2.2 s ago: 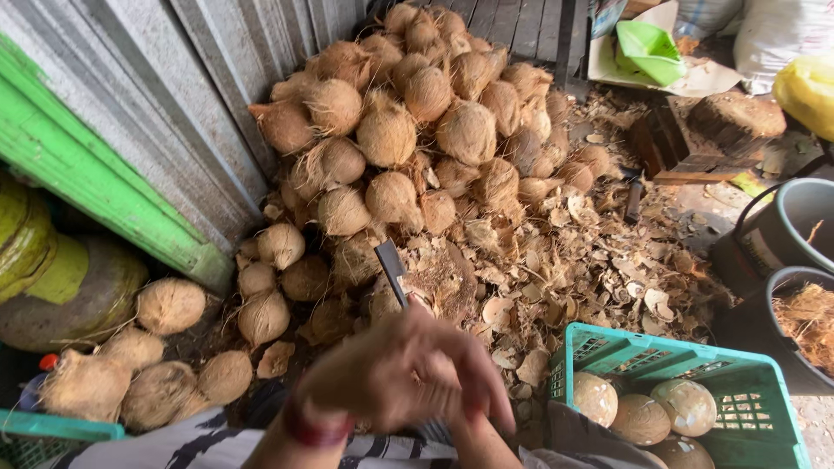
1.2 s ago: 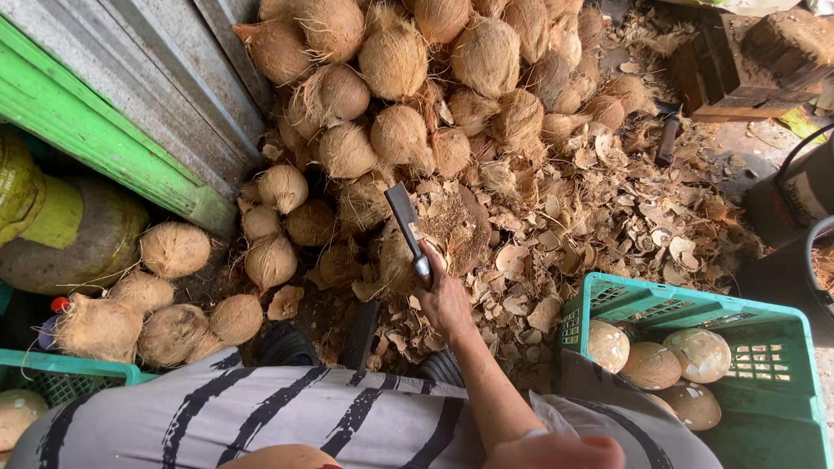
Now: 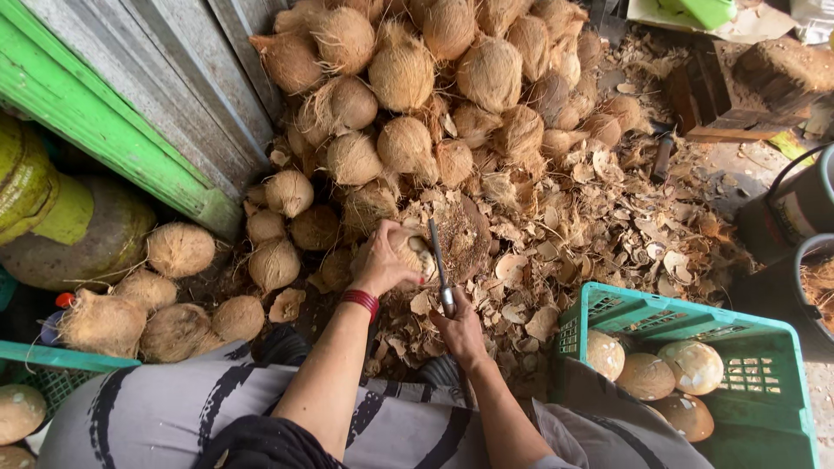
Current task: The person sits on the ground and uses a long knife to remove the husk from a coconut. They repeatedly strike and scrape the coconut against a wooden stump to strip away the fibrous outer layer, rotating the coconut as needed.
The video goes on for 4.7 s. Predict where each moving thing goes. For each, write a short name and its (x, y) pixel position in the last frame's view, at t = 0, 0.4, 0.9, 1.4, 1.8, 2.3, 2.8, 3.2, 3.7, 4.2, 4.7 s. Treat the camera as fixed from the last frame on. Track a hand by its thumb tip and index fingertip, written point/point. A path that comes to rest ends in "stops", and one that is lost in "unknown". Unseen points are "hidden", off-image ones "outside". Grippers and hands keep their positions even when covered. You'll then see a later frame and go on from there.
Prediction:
long knife with wooden handle: (443, 281) (427, 272) (436, 274) (437, 264) (453, 290) (446, 279) (449, 280) (457, 286) (449, 287) (456, 278) (463, 252)
left hand: (421, 280)/(400, 228) (415, 286)/(400, 218) (428, 283)/(402, 227) (428, 278)/(408, 230) (431, 272)/(396, 223) (423, 285)/(406, 219) (424, 283)/(400, 210) (423, 284)/(393, 213) stops
right hand: (435, 316)/(441, 305) (435, 302)/(434, 297) (434, 312)/(434, 308) (433, 310)/(440, 308) (442, 328)/(445, 327) (437, 317)/(441, 313) (436, 318)/(443, 314) (444, 320)/(444, 308) (434, 315)/(438, 312) (438, 305)/(441, 308) (445, 289)/(455, 294)

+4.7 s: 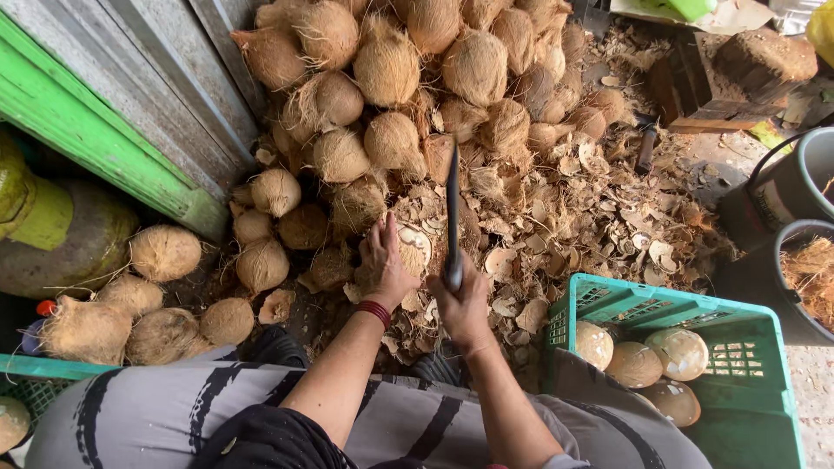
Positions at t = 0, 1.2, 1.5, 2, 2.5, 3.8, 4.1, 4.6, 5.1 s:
long knife with wooden handle: (453, 248) (433, 279) (437, 262) (444, 257) (433, 252) (432, 280) (428, 259) (424, 261) (426, 248)
partly shelled coconut: (405, 251) (397, 243) (404, 243) (398, 241) (398, 242) (382, 246) (387, 247) (390, 248) (383, 251)
left hand: (417, 284)/(386, 213) (410, 276)/(375, 207) (422, 276)/(393, 214) (415, 266)/(389, 212) (413, 273)/(390, 213) (399, 280)/(366, 223) (409, 277)/(370, 223) (409, 279)/(373, 225) (384, 282)/(373, 222)
right hand: (437, 285)/(446, 289) (420, 313)/(425, 309) (432, 291)/(430, 289) (422, 295)/(428, 291) (427, 290)/(427, 285) (420, 314)/(427, 310) (420, 293)/(421, 289) (419, 301)/(426, 300) (420, 294)/(428, 293)

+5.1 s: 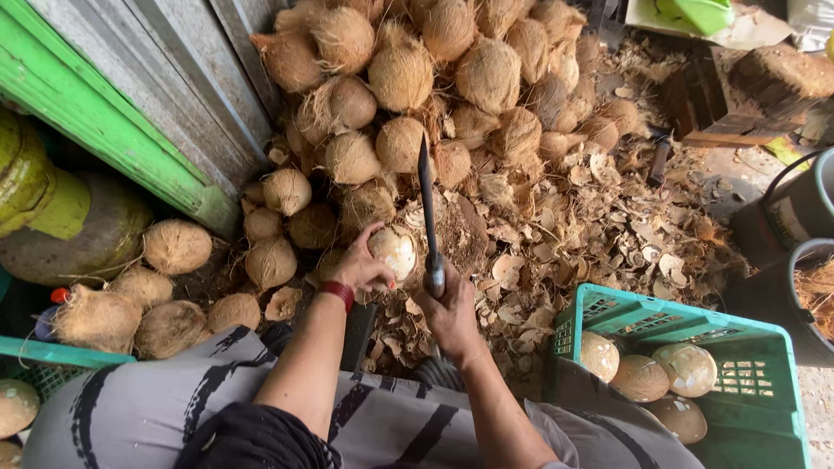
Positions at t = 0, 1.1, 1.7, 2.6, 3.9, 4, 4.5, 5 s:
long knife with wooden handle: (433, 253) (465, 275) (439, 259) (437, 289) (463, 281) (452, 266) (453, 289) (426, 274)
partly shelled coconut: (390, 254) (409, 259) (400, 256) (396, 254) (404, 249) (405, 250) (399, 251) (396, 249)
left hand: (390, 285)/(381, 225) (419, 282)/(407, 214) (412, 287)/(388, 215) (412, 279)/(376, 218) (411, 283)/(395, 223) (414, 280)/(394, 216) (411, 280)/(376, 218) (410, 273)/(401, 231)
right hand: (425, 298)/(433, 298) (447, 312)/(451, 311) (434, 292)/(444, 300) (427, 326)/(432, 324) (444, 312)/(445, 309) (441, 309)/(448, 307) (443, 323)/(448, 307) (437, 305)/(433, 305)

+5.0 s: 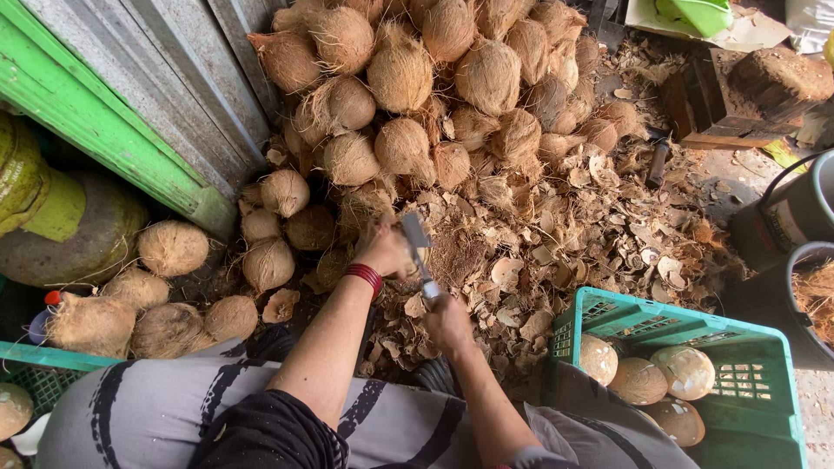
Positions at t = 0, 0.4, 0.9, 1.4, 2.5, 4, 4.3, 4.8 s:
long knife with wooden handle: (425, 276) (413, 271) (421, 267) (442, 287) (429, 284) (434, 291) (416, 262) (417, 263)
left hand: (409, 275)/(399, 232) (411, 262)/(401, 219) (401, 276)/(394, 214) (395, 286)/(391, 224) (400, 282)/(374, 220) (391, 286)/(390, 223) (398, 284)/(388, 220) (397, 286)/(388, 227)
right hand: (436, 307)/(431, 307) (428, 305)/(427, 302) (424, 300)/(426, 300) (433, 324)/(439, 318) (419, 319)/(424, 316) (416, 324)/(419, 319) (414, 310)/(419, 309) (417, 312)/(421, 308)

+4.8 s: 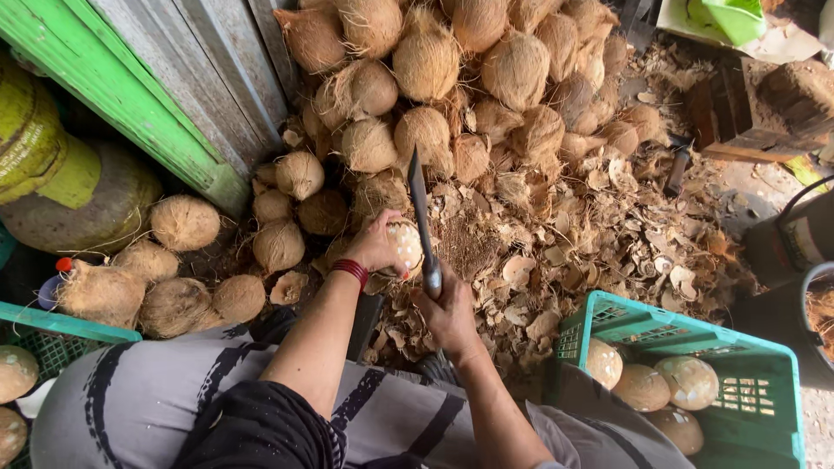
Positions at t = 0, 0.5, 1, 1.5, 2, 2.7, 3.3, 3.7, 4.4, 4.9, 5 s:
long knife with wooden handle: (427, 254) (430, 255) (447, 256) (444, 283) (410, 276) (433, 279) (436, 287) (421, 273) (441, 282) (424, 281) (437, 288)
left hand: (405, 276)/(400, 216) (402, 276)/(400, 217) (407, 276)/(395, 210) (410, 251)/(363, 234) (418, 270)/(397, 215) (412, 285)/(395, 216) (419, 279)/(392, 213) (417, 278)/(405, 220) (417, 276)/(396, 204) (422, 281)/(379, 221) (423, 287)/(397, 220)
right hand: (424, 304)/(429, 299) (423, 301)/(432, 298) (430, 298)/(438, 298) (431, 316)/(436, 314) (419, 312)/(423, 298) (427, 310)/(428, 303) (432, 317)/(435, 317) (427, 307)/(424, 299) (430, 312)/(432, 313) (419, 306)/(422, 303) (417, 317)/(424, 312)

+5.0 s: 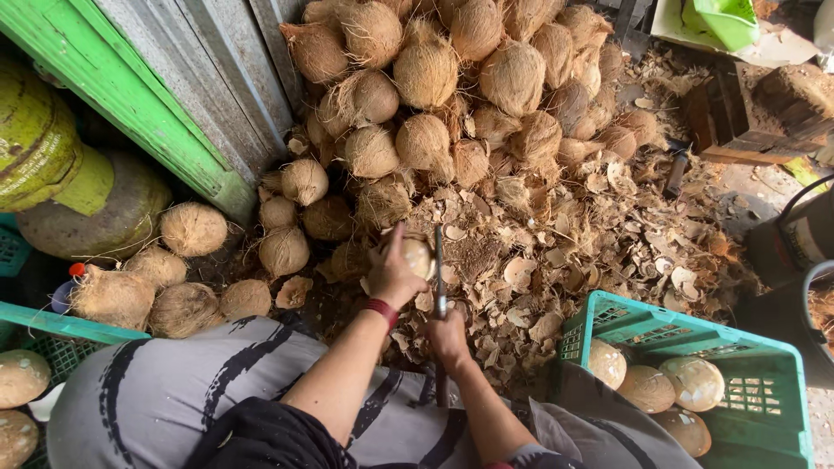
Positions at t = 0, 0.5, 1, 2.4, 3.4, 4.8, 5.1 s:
long knife with wooden handle: (440, 292) (458, 275) (434, 298) (436, 270) (445, 275) (423, 273) (440, 275)
left hand: (426, 291)/(400, 226) (424, 297)/(394, 239) (425, 297)/(393, 235) (408, 285)/(388, 219) (419, 280)/(384, 216) (422, 271)/(396, 224) (417, 278)/(388, 223)
right hand: (421, 321)/(427, 316) (431, 301)/(440, 309) (423, 336)/(429, 329) (429, 313)/(435, 309) (433, 311)/(440, 310) (430, 303)/(431, 302) (426, 311)/(434, 311)

